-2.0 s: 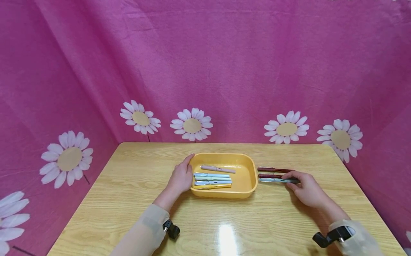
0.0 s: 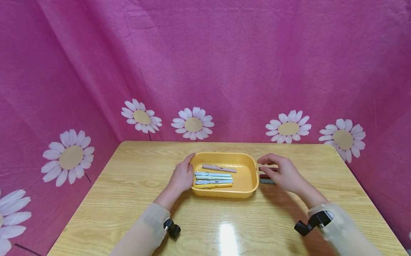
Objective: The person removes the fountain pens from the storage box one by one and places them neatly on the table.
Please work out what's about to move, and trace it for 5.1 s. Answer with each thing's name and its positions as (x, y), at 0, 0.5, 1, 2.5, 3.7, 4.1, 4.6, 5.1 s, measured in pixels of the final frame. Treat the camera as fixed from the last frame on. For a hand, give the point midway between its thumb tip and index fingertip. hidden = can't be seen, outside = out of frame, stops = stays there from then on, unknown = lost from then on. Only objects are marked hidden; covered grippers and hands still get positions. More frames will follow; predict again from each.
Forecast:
pale pink fountain pen: (219, 169) (219, 169) (219, 169) (219, 168) (219, 167) (221, 164) (226, 163) (236, 163)
right hand: (259, 164) (245, 160) (234, 158) (221, 167) (222, 164) (223, 162) (227, 162) (238, 162)

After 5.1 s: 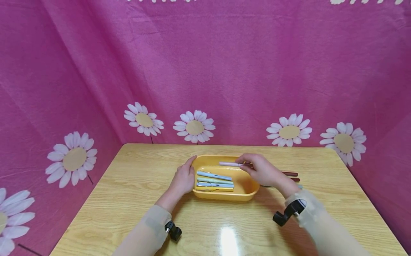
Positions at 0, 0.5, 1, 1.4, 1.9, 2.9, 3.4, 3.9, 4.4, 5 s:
pale pink fountain pen: (237, 165) (250, 165) (263, 170) (270, 172) (276, 178) (282, 190) stops
right hand: (239, 165) (251, 166) (263, 169) (269, 171) (276, 177) (281, 188) (281, 189) (280, 189) (273, 180) (253, 170)

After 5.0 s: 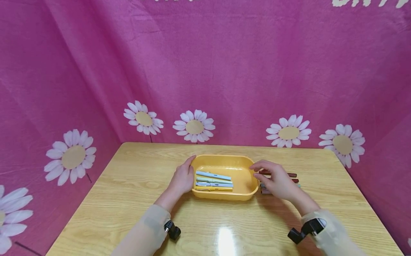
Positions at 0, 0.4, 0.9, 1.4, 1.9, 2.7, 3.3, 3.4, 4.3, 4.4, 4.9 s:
light blue fountain pen: (214, 176) (214, 176) (214, 176) (214, 176) (213, 175) (213, 174) (217, 169) (218, 169) (239, 169) (241, 169) (251, 174)
right hand: (252, 171) (239, 168) (228, 166) (220, 168) (217, 172) (219, 171) (221, 168) (222, 168) (243, 169) (246, 169) (255, 174)

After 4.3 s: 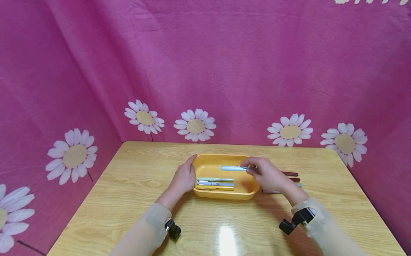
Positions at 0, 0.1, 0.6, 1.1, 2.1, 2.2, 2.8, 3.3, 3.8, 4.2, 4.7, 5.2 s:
light blue fountain pen: (240, 169) (242, 169) (252, 174) (264, 178) (284, 191) (284, 191) (284, 197) stops
right hand: (244, 168) (247, 169) (256, 174) (267, 178) (285, 190) (285, 190) (285, 194) (286, 195) (286, 196) (283, 190) (272, 180) (259, 175)

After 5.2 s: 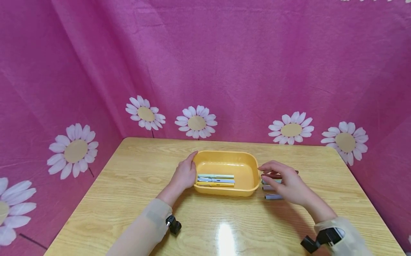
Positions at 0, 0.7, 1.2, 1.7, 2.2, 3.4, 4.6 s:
mint green fountain pen: (216, 176) (216, 176) (216, 176) (216, 176) (216, 176) (218, 171) (235, 168)
right hand: (260, 173) (243, 169) (232, 168) (223, 169) (218, 170) (223, 169) (239, 167)

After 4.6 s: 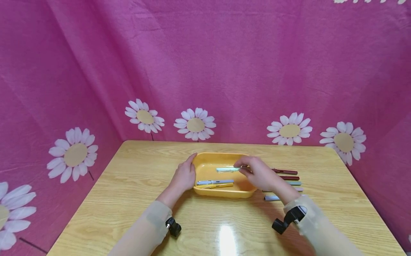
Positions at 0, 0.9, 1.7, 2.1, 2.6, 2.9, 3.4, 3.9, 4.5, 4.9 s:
mint green fountain pen: (234, 169) (262, 176) (281, 191) (285, 198) (287, 205) stops
right hand: (238, 168) (264, 176) (281, 190) (286, 198) (287, 202) (287, 202) (285, 197) (267, 184) (244, 174) (233, 172)

